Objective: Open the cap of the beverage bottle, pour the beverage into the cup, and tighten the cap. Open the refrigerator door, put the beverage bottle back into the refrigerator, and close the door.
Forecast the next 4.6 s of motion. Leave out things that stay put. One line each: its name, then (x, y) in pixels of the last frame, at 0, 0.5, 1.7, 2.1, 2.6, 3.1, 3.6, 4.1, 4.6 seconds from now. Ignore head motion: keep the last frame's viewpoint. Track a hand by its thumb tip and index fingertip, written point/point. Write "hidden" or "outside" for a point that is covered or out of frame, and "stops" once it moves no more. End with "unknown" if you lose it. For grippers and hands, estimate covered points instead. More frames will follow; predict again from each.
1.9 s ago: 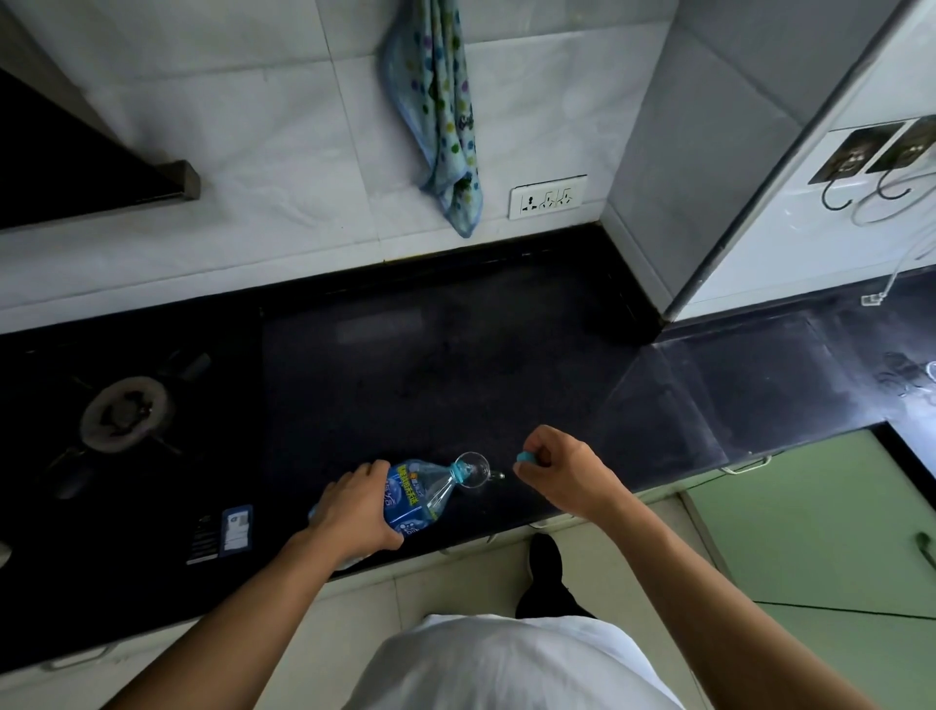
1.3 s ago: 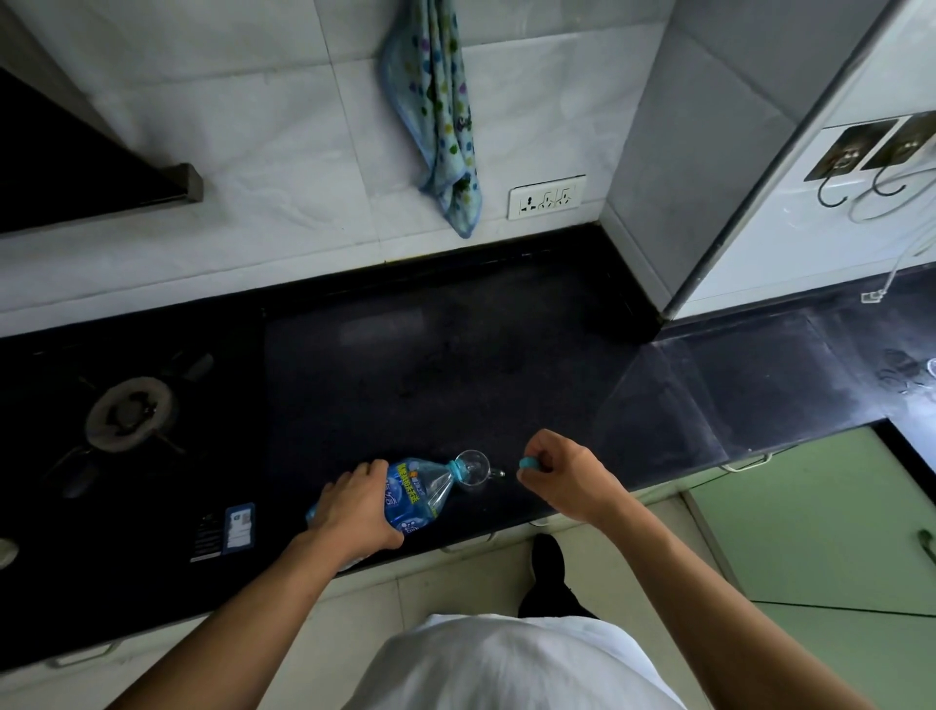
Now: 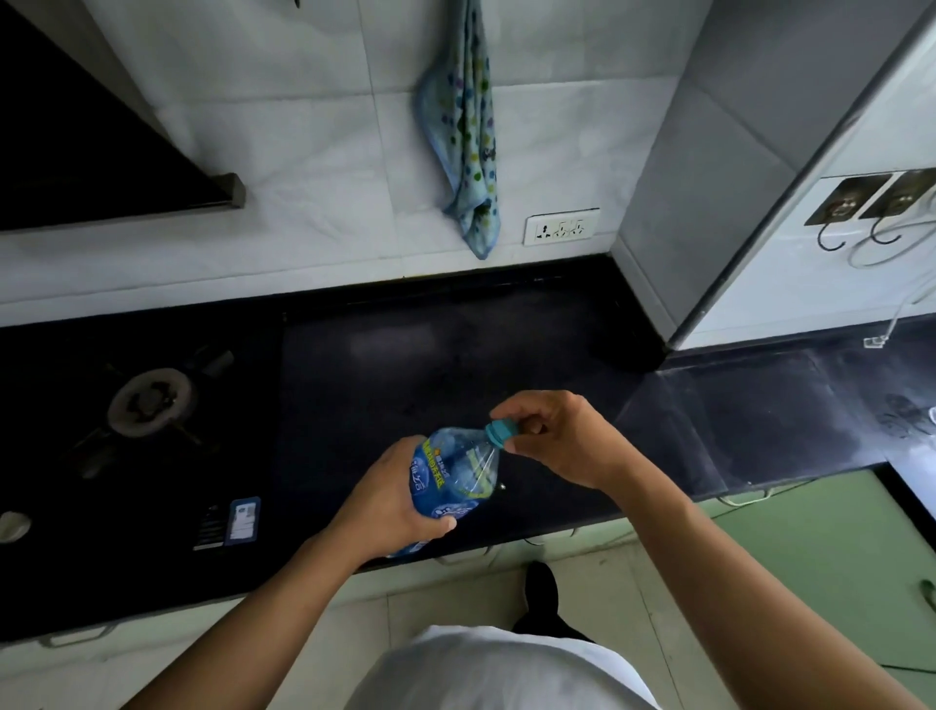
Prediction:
blue plastic beverage bottle: (445, 480) (484, 448) (575, 398) (587, 401) (550, 381) (360, 508) hidden hidden hidden
light blue bottle cap: (500, 430) (545, 386) (644, 324) (663, 321) (552, 289) (267, 398) hidden hidden hidden
left hand: (455, 525)/(440, 456) (505, 495)/(471, 416) (595, 443)/(567, 362) (609, 443)/(579, 362) (579, 416)/(525, 351) (422, 528)/(312, 486) unknown
right hand: (505, 442)/(494, 422) (537, 405)/(531, 388) (622, 308)/(653, 334) (635, 301)/(671, 330) (590, 337)/(557, 379) (411, 452)/(381, 523) outside unknown

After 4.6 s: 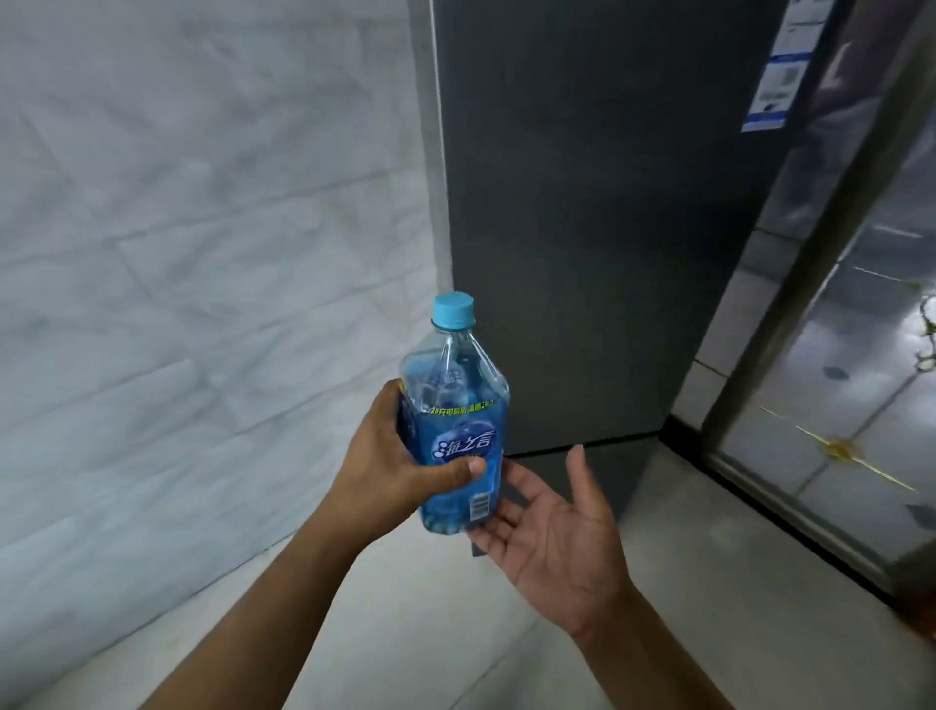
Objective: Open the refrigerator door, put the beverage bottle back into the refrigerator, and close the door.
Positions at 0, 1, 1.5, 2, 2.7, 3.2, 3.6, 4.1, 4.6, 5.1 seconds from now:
blue plastic beverage bottle: (455, 425) (363, 276) (387, 211) (383, 184) (367, 186) (469, 213) (623, 261) (786, 300) (787, 279) (657, 208)
light blue bottle cap: (453, 309) (335, 177) (363, 112) (360, 80) (334, 69) (433, 73) (634, 106) (898, 144) (898, 142) (691, 101)
dark grey upper refrigerator door: (600, 205) (600, 205) (600, 205) (589, 209) (587, 220) (676, 284) (759, 288) (890, 280) (934, 253) (906, 264)
left hand: (479, 466)/(438, 393) (371, 301)/(368, 267) (400, 227)/(391, 202) (396, 194)/(384, 171) (376, 209)/(376, 178) (462, 246)/(484, 199) (616, 302)/(634, 244) (800, 340)/(786, 280) (808, 309)/(787, 260) (666, 233)/(653, 196)
right hand: (555, 447)/(485, 462) (430, 297)/(398, 320) (424, 244)/(418, 253) (442, 212)/(448, 204) (446, 241)/(460, 228) (575, 300)/(610, 249) (755, 342)/(874, 300) outside (818, 350)/(887, 317) (713, 298)/(731, 296)

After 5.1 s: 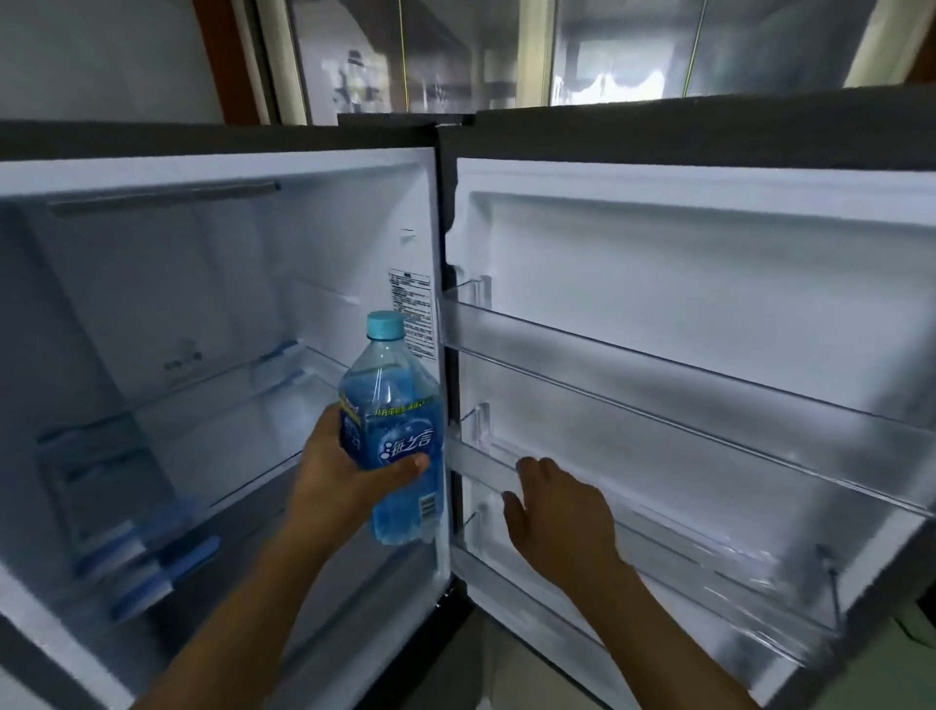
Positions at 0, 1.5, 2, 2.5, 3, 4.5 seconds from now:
blue plastic beverage bottle: (393, 436) (331, 338) (348, 347) (348, 347) (348, 347) hidden
light blue bottle cap: (385, 325) (316, 274) (333, 281) (356, 290) (356, 290) hidden
dark grey upper refrigerator door: (658, 425) (623, 395) (642, 375) (701, 427) (790, 556) (192, 523)
left hand: (420, 465)/(380, 420) (337, 354)/(298, 346) (635, 536)/(637, 494) (740, 645)/(678, 568) outside outside
right hand: (504, 507)/(521, 496) (446, 437)/(461, 438) (716, 509)/(708, 526) outside outside (48, 661)/outside

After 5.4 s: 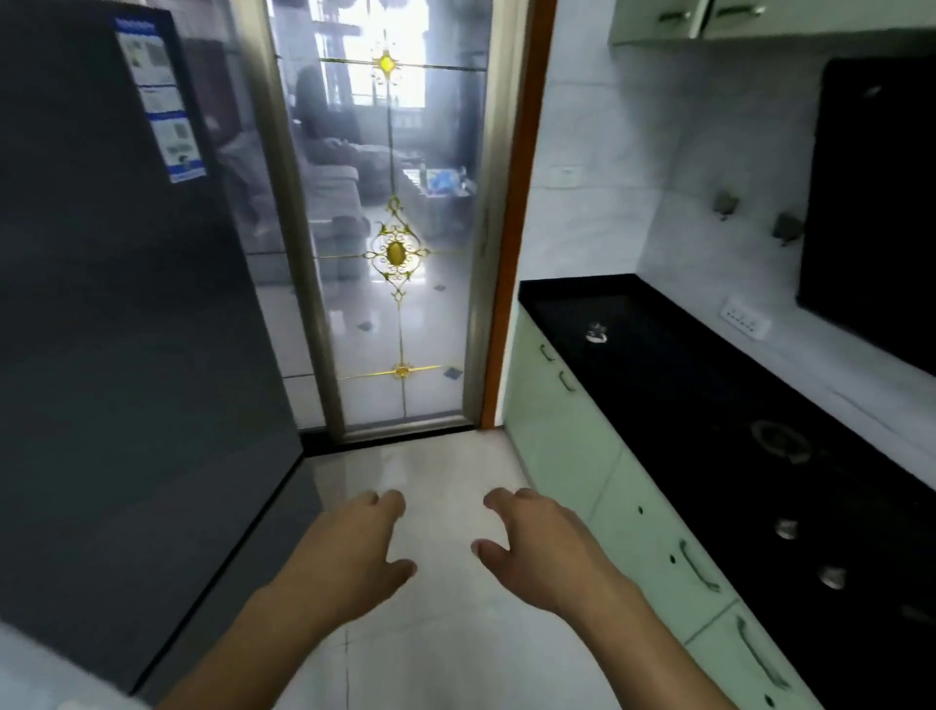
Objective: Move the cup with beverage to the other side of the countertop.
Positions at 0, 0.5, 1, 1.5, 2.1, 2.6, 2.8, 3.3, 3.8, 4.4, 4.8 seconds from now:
small glass cup with handle: hidden hidden outside outside outside outside outside outside outside (831, 606) (732, 470)
left hand: (424, 553)/(407, 500) (884, 683)/(855, 613) outside outside outside outside outside outside outside (846, 640)/(840, 597) (745, 488)/(734, 460)
right hand: (472, 535)/(486, 500) (935, 708)/outside outside outside outside outside outside outside outside (873, 641)/(887, 646) (763, 489)/(776, 493)

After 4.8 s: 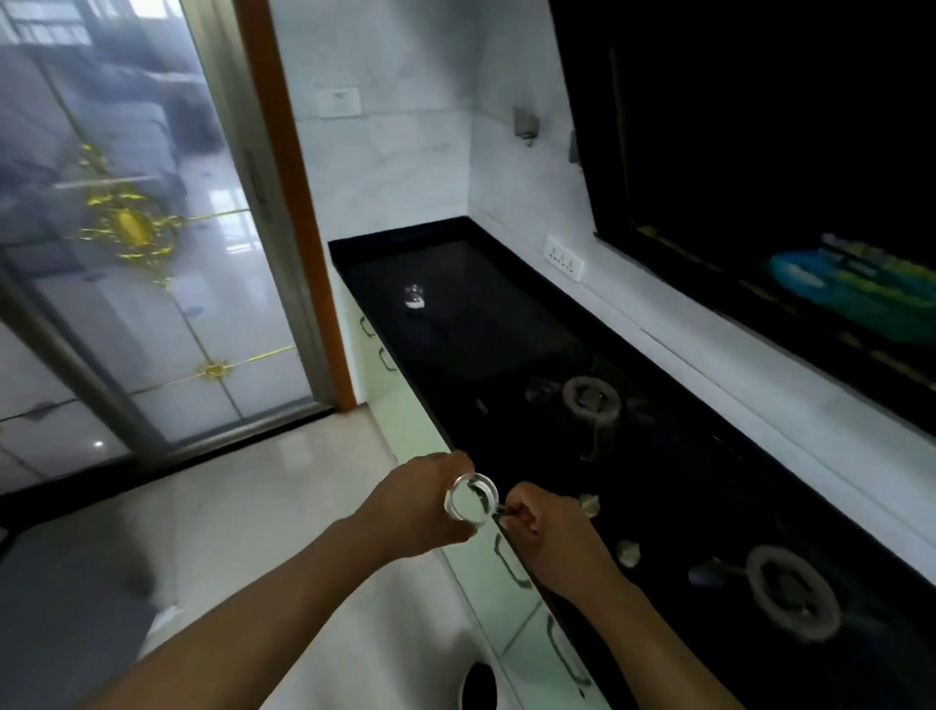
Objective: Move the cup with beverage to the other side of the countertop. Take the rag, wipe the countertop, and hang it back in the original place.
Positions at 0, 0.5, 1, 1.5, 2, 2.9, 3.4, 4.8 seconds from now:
small glass cup with handle: (471, 499) (408, 364) (393, 303) (416, 304) (422, 309) (420, 307) (420, 307) hidden
left hand: (479, 526)/(470, 487) (417, 379)/(407, 350) (392, 310)/(387, 294) (414, 310)/(415, 298) (421, 317)/(422, 305) (403, 306)/(404, 299) (380, 333)/(398, 323) outside
right hand: (506, 517)/(517, 522) (431, 371)/(441, 372) (412, 315)/(415, 314) (429, 310)/(429, 311) (436, 313)/(434, 310) (438, 316)/(438, 317) (406, 345)/(420, 342) outside

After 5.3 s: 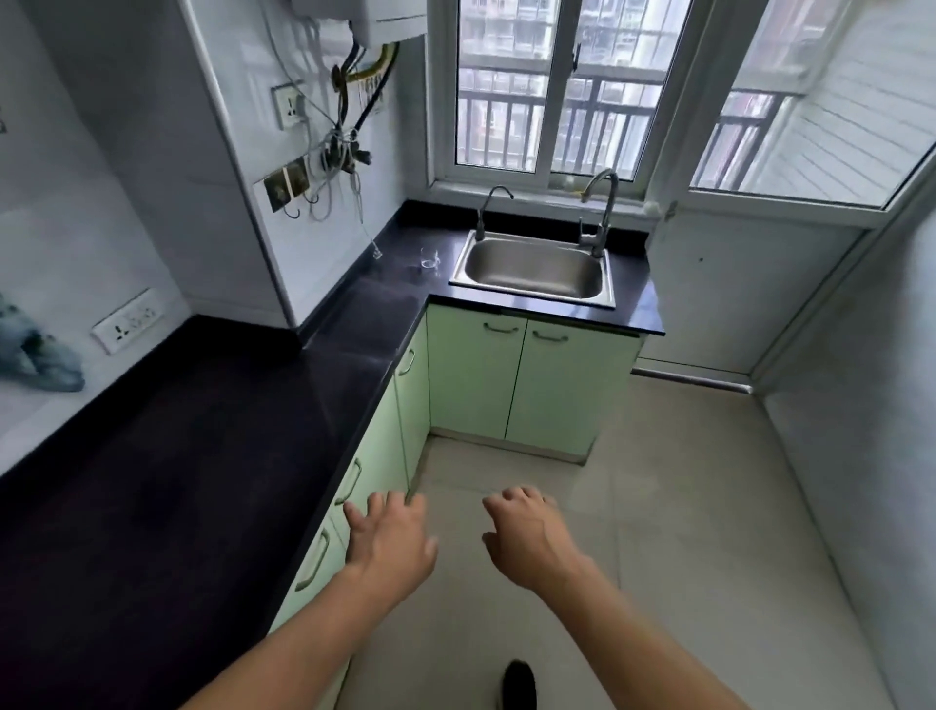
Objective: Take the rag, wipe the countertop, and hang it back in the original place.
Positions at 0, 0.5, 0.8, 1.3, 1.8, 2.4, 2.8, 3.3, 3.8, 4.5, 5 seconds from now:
light blue polka-dot rag: (29, 351) (29, 351) (29, 351) (29, 351) (29, 351) outside outside outside (164, 421) (253, 498) (220, 612)
left hand: (433, 534)/(413, 510) (433, 389)/(414, 379) (380, 367)/(359, 360) (244, 341)/(219, 337) outside outside outside outside (98, 348)/(96, 348) (257, 557)/(166, 618) (254, 559)/(164, 621)
right hand: (483, 530)/(490, 512) (462, 369)/(462, 361) (401, 352)/(400, 344) (267, 332)/(255, 324) (10, 217)/outside outside outside outside (135, 316)/(148, 312) (245, 476)/(210, 449) (231, 563)/(191, 592)

